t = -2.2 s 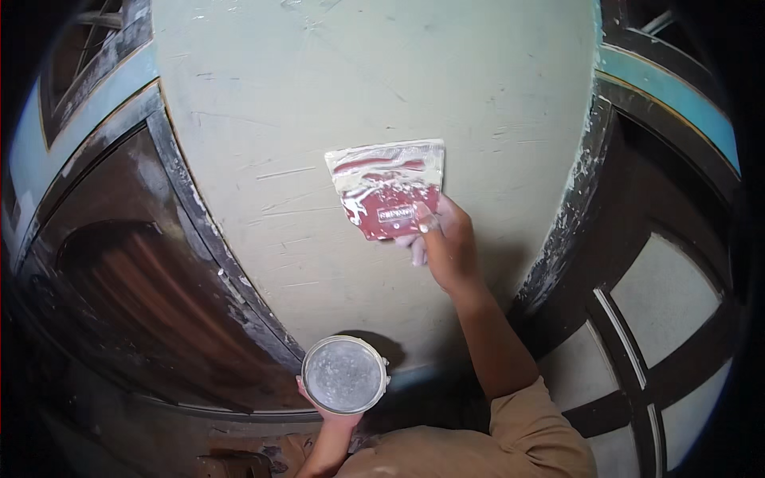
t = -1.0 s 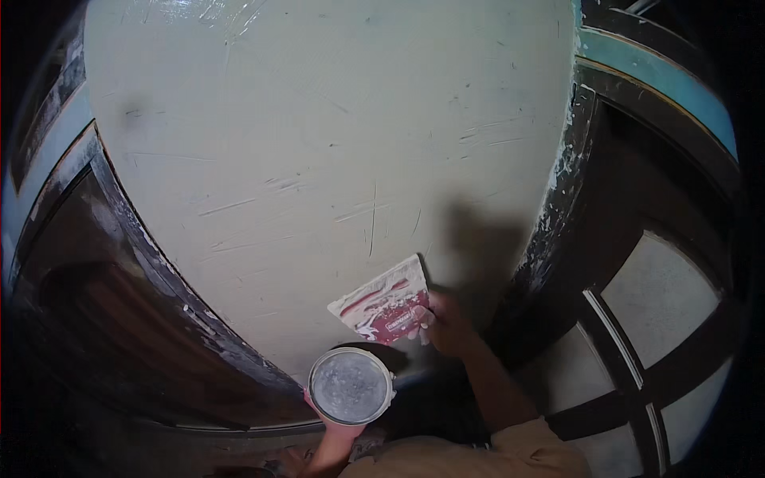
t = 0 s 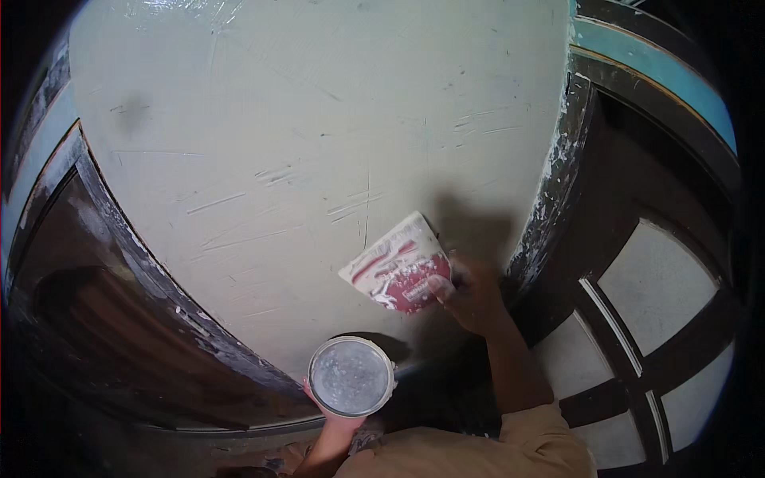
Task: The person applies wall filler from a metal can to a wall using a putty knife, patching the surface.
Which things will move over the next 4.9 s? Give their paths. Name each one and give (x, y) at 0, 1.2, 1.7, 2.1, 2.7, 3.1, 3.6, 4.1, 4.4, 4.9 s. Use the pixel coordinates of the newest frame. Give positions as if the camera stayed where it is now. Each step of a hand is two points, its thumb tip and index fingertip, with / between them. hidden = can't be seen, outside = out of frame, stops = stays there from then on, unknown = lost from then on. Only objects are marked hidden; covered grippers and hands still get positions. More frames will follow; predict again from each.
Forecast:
red putty knife: (399, 265) (376, 224) (411, 239) (423, 246) (451, 236) (463, 233) (486, 234) (445, 327) (444, 337) (436, 349)
round metal filler can: (351, 376) (354, 380) (354, 378) (358, 379) (371, 380) (378, 387) (392, 390) (399, 374) (403, 379) (389, 383)
left hand: (301, 376)/(350, 345) (305, 381)/(355, 348) (305, 378)/(357, 347) (310, 378)/(359, 348) (317, 385)/(367, 348) (330, 396)/(368, 354) (340, 403)/(378, 362) (343, 395)/(375, 345) (350, 402)/(383, 349) (335, 402)/(366, 356)
right hand: (428, 277)/(437, 280) (405, 198)/(424, 201) (432, 229)/(447, 225) (454, 236)/(464, 229) (469, 229)/(474, 222) (479, 227)/(488, 223) (498, 236)/(505, 231) (480, 323)/(472, 311) (471, 323)/(465, 318) (453, 337)/(444, 324)

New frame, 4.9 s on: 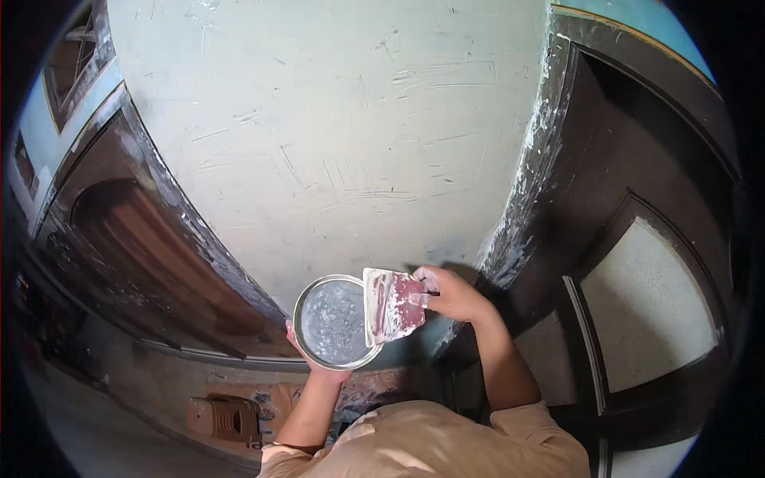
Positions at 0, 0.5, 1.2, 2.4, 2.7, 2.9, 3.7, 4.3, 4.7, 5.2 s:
red putty knife: (393, 304) (406, 240) (401, 246) (377, 240) (346, 196) (358, 235) (413, 249) (393, 238) (407, 230) (411, 251)
round metal filler can: (338, 321) (320, 320) (321, 329) (311, 335) (317, 333) (312, 336) (329, 338) (331, 338) (340, 337) (346, 337)
left hand: (284, 321)/(326, 291) (270, 315)/(312, 288) (272, 323)/(315, 296) (265, 331)/(311, 302) (266, 329)/(316, 303) (266, 330)/(313, 304) (280, 329)/(331, 306) (281, 335)/(326, 311) (292, 332)/(337, 309) (296, 332)/(344, 306)
right hand: (413, 297)/(409, 282) (420, 252)/(415, 246) (416, 260)/(410, 260) (392, 254)/(387, 252) (365, 216)/(362, 217) (375, 254)/(371, 253) (422, 260)/(415, 258) (407, 252)/(406, 251) (420, 246)/(414, 247) (424, 264)/(420, 268)

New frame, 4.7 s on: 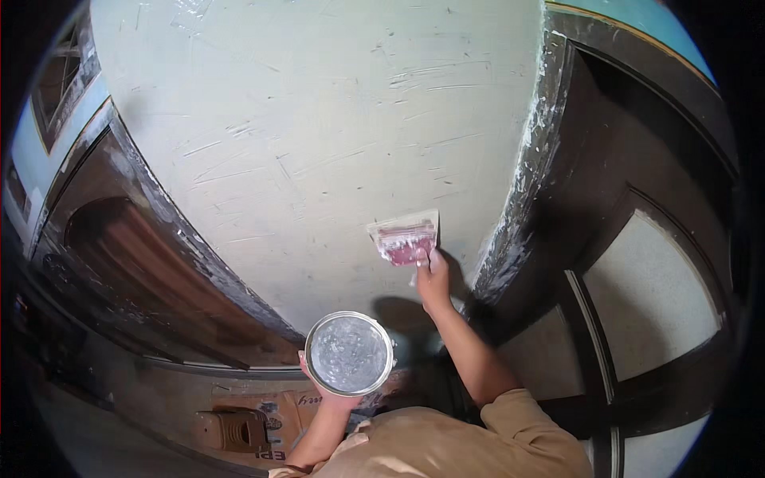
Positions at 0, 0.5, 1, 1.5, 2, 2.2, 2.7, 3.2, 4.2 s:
red putty knife: (405, 238) (411, 259) (421, 252) (435, 220) (431, 220) (422, 98) (421, 230) (312, 206) (221, 89)
round metal filler can: (349, 353) (356, 351) (370, 347) (387, 339) (377, 341) (374, 341) (331, 359) (311, 363) (298, 363)
left hand: (299, 352)/(343, 324) (305, 352)/(351, 320) (318, 349)/(359, 318) (338, 343)/(377, 311) (325, 343)/(365, 313) (317, 340)/(365, 306) (278, 359)/(334, 326) (262, 362)/(313, 330) (254, 364)/(298, 331)
right hand: (420, 253)/(414, 255) (425, 271)/(421, 275) (437, 267)/(432, 272) (456, 235)/(448, 239) (451, 237)/(443, 244) (456, 116)/(444, 133) (445, 242)/(435, 243) (329, 189)/(336, 179) (226, 63)/(236, 51)

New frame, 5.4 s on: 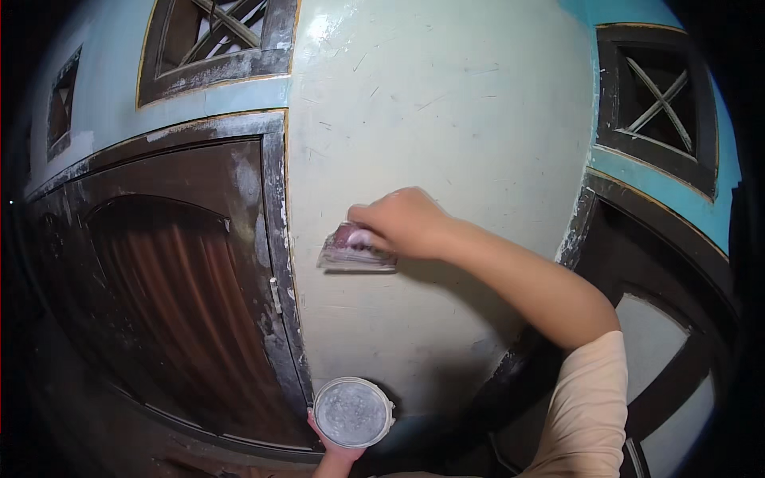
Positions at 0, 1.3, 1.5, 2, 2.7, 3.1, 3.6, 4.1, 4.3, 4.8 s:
red putty knife: (357, 250) (551, 41) (412, 183) (555, 50) (499, 40) (518, 31) (528, 49) (462, 192) (459, 217) (444, 193)
round metal filler can: (353, 412) (341, 403) (359, 398) (370, 393) (388, 383) (377, 384) (385, 387) (397, 383) (400, 386) (392, 390)
right hand: (362, 233)/(365, 219) (566, 37)/(563, 39) (426, 166)/(422, 151) (571, 42)/(573, 38) (519, 28)/(523, 21) (539, 23)/(533, 16) (538, 35)/(542, 27) (465, 177)/(460, 167) (462, 207)/(461, 197) (451, 178)/(446, 163)

